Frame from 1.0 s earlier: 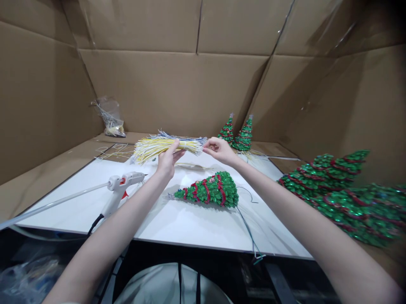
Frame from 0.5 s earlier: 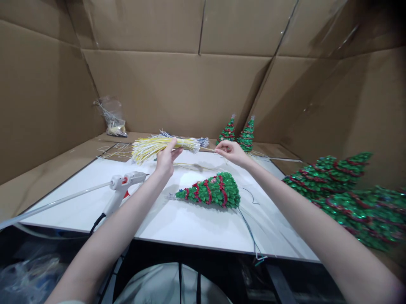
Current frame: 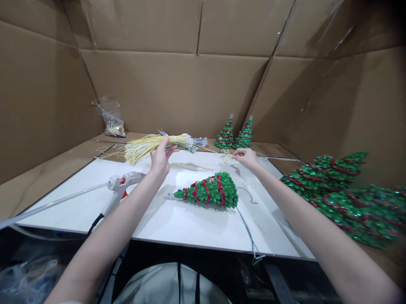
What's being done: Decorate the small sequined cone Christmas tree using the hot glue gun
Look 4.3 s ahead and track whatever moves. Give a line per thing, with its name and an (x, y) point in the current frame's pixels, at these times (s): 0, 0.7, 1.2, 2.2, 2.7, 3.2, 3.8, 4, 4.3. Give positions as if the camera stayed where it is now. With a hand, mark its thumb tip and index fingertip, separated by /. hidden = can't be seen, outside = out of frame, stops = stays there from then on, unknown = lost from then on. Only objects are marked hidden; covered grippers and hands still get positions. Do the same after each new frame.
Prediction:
large bundle of yellow and white wires: (159, 144) (161, 143) (165, 147) (162, 144) (166, 147) (162, 145) (160, 144) (165, 145) (166, 145)
thin yellow wire: (213, 151) (195, 166) hidden hidden hidden hidden hidden hidden hidden
thin yellow wire: hidden hidden (199, 149) (193, 167) hidden hidden hidden hidden hidden
thin yellow wire: hidden hidden hidden hidden hidden (202, 147) (197, 167) hidden hidden
left hand: (168, 135)/(167, 137) (171, 135)/(169, 138) (177, 140)/(175, 140) (171, 135)/(171, 138) (178, 140)/(177, 141) (173, 137)/(171, 139) (170, 134)/(170, 137) (175, 138)/(174, 140) (177, 139)/(177, 141)
right hand: (232, 157)/(234, 158) (214, 163)/(216, 162) (199, 151)/(202, 152) (211, 164)/(211, 162) (200, 148)/(201, 149) (212, 149)/(214, 150) (217, 164)/(219, 164) (204, 154)/(203, 154) (201, 148)/(200, 150)

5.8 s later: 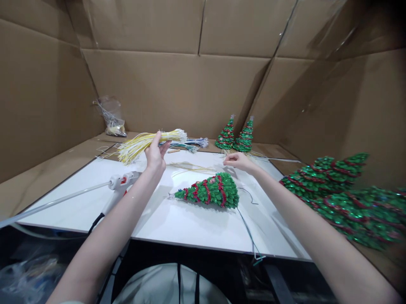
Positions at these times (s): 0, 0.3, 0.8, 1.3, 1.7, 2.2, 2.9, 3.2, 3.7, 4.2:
large bundle of yellow and white wires: (152, 140) (157, 142) (165, 144) (165, 144) (165, 144) (165, 145) (161, 143) (162, 144) (163, 144) (155, 139)
small bunch of yellow wires: hidden hidden hidden hidden hidden hidden (203, 149) (203, 150) (201, 150) (212, 145)
left hand: (161, 132)/(159, 135) (166, 134)/(164, 137) (176, 139)/(175, 140) (176, 137)/(175, 140) (175, 139)/(176, 140) (176, 138)/(175, 140) (172, 135)/(171, 139) (172, 135)/(171, 139) (172, 135)/(171, 139) (164, 131)/(162, 135)
right hand: (222, 164)/(225, 166) (216, 169)/(220, 170) (199, 147)/(199, 148) (201, 150)/(202, 151) (200, 149)/(201, 152) (204, 149)/(206, 152) (212, 150)/(211, 154) (213, 145)/(209, 152) (207, 149)/(209, 158) (231, 148)/(234, 157)

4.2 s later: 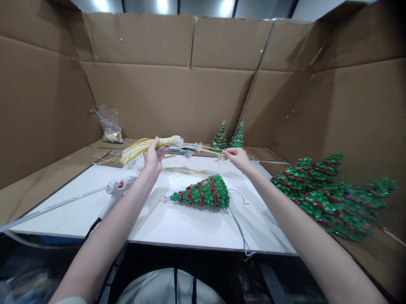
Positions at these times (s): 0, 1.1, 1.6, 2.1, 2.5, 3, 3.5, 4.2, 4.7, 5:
large bundle of yellow and white wires: (151, 145) (157, 136) (169, 142) (172, 146) (175, 150) stops
small bunch of yellow wires: (205, 149) (218, 138) (195, 171) (189, 171) (200, 173) (196, 174) (190, 172) stops
left hand: (160, 138)/(158, 141) (163, 128)/(162, 132) (170, 132)/(171, 135) unknown
right hand: (222, 152)/(226, 160) (230, 152)/(229, 161) (211, 173)/(211, 175) (200, 181)/(200, 173) (204, 180)/(203, 172) (206, 176)/(208, 176) (205, 175)/(207, 174) (213, 153)/(212, 153) (195, 163)/(198, 172) (196, 167)/(205, 175)

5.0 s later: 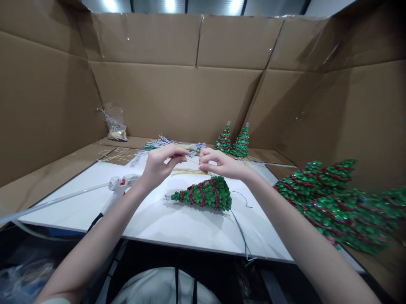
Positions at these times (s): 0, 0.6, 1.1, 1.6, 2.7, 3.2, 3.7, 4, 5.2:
thin white wire: (192, 161) (185, 160) (191, 167) (193, 175) (191, 189) (180, 193) (175, 196) (176, 196) (173, 208)
left hand: (186, 157)/(190, 156) (168, 156)/(175, 161) (185, 172)/(185, 167) (183, 178)/(185, 180) (189, 190)/(192, 191) (177, 191)/(178, 195) (172, 196)/(173, 199) (172, 196)/(174, 200) (171, 211)/(172, 216)
right hand: (197, 167)/(207, 175) (194, 166)/(204, 176) (197, 165)/(209, 174) (204, 173)/(211, 183) (203, 187)/(202, 181) unknown

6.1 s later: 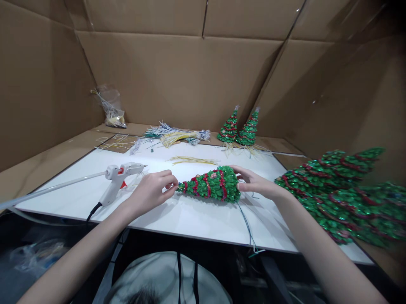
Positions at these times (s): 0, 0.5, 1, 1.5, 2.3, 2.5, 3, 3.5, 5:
thin white wire: (178, 185) (178, 187) (178, 191) (178, 201) (178, 186) (179, 186) (184, 186) (183, 187) (188, 184)
left hand: (174, 186)/(176, 190) (173, 188)/(175, 192) (175, 190)/(176, 196) (175, 203)/(177, 209) (174, 186)/(175, 190) (175, 186)/(177, 189) (180, 186)/(182, 189) (179, 187)/(180, 190) (184, 185)/(186, 188)
right hand: (233, 185)/(220, 170) (233, 185)/(220, 171) (233, 185)/(219, 170) (233, 185)/(220, 171) (235, 203)/(222, 167) (236, 200)/(221, 164) (235, 190)/(218, 171) (242, 205)/(219, 172) (236, 168)/(240, 186)

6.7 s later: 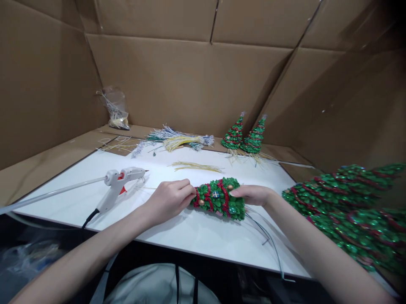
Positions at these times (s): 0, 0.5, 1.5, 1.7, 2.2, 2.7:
left hand: (192, 195)/(193, 197) (187, 195)/(198, 192) (192, 195)/(201, 192) (184, 195)/(193, 190) (182, 192)/(191, 191) (188, 195)/(196, 193)

